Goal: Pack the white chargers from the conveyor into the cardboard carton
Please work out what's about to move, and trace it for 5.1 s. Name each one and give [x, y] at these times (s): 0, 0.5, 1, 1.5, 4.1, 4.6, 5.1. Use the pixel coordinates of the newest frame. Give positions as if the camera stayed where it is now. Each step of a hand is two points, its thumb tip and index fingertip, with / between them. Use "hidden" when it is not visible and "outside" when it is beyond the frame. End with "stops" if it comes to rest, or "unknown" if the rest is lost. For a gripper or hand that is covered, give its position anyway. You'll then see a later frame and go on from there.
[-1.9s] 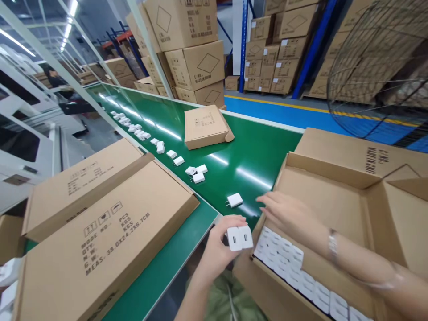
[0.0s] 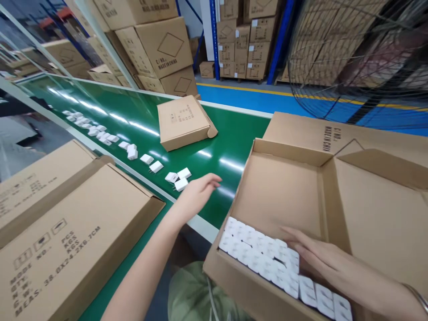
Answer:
small closed flat cardboard box: [184, 122] [184, 122] [184, 122] [184, 122] [182, 108] [188, 97] [187, 109]
white charger: [181, 184] [183, 187] [183, 202] [161, 216] hidden hidden hidden
pair of white chargers: [178, 175] [178, 175] [186, 181] [175, 183] hidden hidden hidden
left hand: [212, 184]/[223, 183] [181, 187]/[184, 184] [178, 211]/[183, 193] [164, 216]/[167, 203] [200, 133]/[192, 124] [192, 127]/[190, 120] [182, 172]/[189, 169]
right hand: [301, 248]/[284, 227] [262, 208]/[257, 205] [183, 182]/[184, 178] [168, 188]/[175, 185] unknown

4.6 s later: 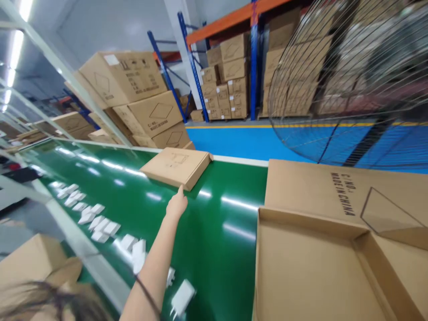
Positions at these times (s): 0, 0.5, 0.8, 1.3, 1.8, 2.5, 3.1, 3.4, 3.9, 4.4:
small closed flat cardboard box: [177, 167] [191, 196] stops
pair of white chargers: [183, 297] [183, 297] [193, 311] [186, 248] [163, 252] [206, 301] outside outside outside hidden
pair of white chargers: hidden hidden hidden [172, 285] [166, 284] [157, 282] outside outside outside hidden
left hand: [184, 197]/[181, 187] [170, 288]/[181, 273] [166, 299]/[175, 285] [169, 293]/[168, 280] [176, 289]/[179, 272] [163, 290]/[154, 283] outside unknown

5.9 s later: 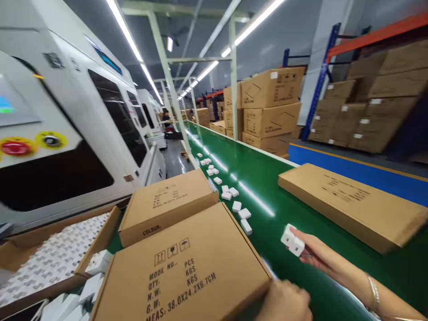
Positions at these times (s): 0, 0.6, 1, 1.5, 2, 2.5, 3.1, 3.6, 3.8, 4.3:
pair of white chargers: [292, 240] outside hidden hidden hidden hidden hidden hidden hidden hidden
bunch of white chargers: hidden [253, 234] [253, 234] [257, 243] [262, 253] [271, 260] [255, 230] [267, 235] [378, 318] hidden
white charger: hidden [268, 228] [268, 228] [268, 228] [268, 228] [268, 228] [334, 269] hidden hidden hidden
left hand: [310, 316]/[303, 309] [304, 304]/[310, 308] [307, 304]/[310, 307] [311, 269]/[319, 268] [272, 254]/[276, 257] [269, 258]/[272, 253] [263, 234]/[257, 222] [286, 246]/[282, 237] outside/[405, 310] unknown
right hand: [288, 231]/[286, 242] outside unknown

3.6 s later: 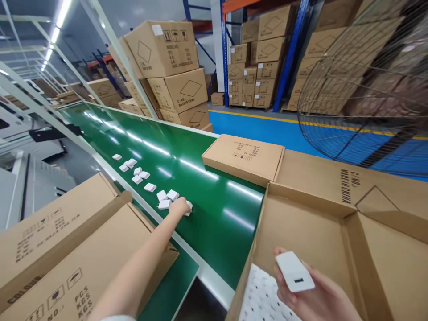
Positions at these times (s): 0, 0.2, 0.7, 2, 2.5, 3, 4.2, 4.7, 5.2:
bunch of white chargers: [188, 208] [237, 227] [302, 303] outside hidden hidden hidden hidden hidden
white charger: [294, 271] [319, 285] hidden hidden hidden hidden hidden hidden hidden
white charger: [173, 194] [173, 194] [173, 194] [173, 194] [173, 194] [191, 202] [314, 307] hidden hidden
pair of white chargers: hidden [176, 210] [176, 210] [176, 210] [176, 210] [176, 210] [176, 210] [187, 221] [199, 218]
left hand: [195, 212]/[193, 205] [237, 237]/[238, 219] [322, 319]/[336, 299] outside [239, 233]/[250, 234] [211, 205]/[209, 204] outside [161, 211]/[171, 206] [161, 205]/[167, 198]
right hand: [303, 263]/[278, 253] [324, 276]/[297, 263] unknown

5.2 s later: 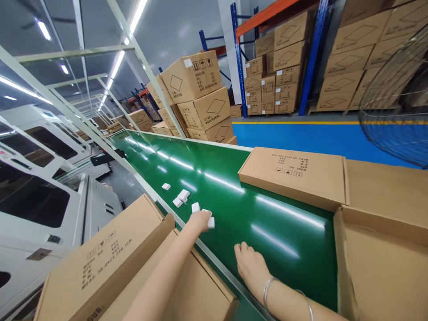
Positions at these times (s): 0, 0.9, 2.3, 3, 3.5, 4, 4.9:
pair of white chargers: [262, 255] [313, 252] outside outside hidden hidden hidden
pair of white chargers: [206, 215] [206, 224] outside hidden hidden hidden hidden
pair of white chargers: hidden hidden hidden hidden hidden [205, 260] [228, 223]
pair of white chargers: hidden hidden [198, 213] [198, 213] [198, 213] [198, 213] [209, 217]
left hand: [205, 229]/[209, 219] [197, 230]/[208, 223] outside [357, 299]/[358, 300] unknown
right hand: [245, 256]/[239, 251] [314, 244]/[299, 235] outside outside unknown

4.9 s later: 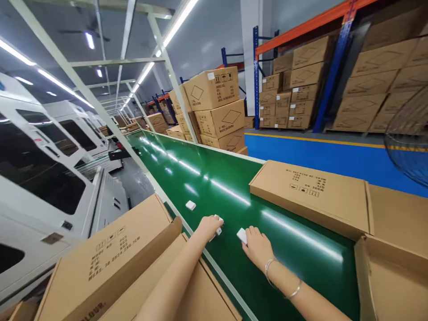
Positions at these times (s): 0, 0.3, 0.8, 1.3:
pair of white chargers: [242, 235] [223, 215] [258, 222] hidden
pair of white chargers: [218, 226] [212, 232] [219, 238] outside
left hand: [213, 230]/[220, 227] [208, 230]/[210, 223] [215, 237]/[222, 235] outside
right hand: [247, 239]/[247, 236] [222, 222]/[224, 217] [257, 237]/[254, 226] outside

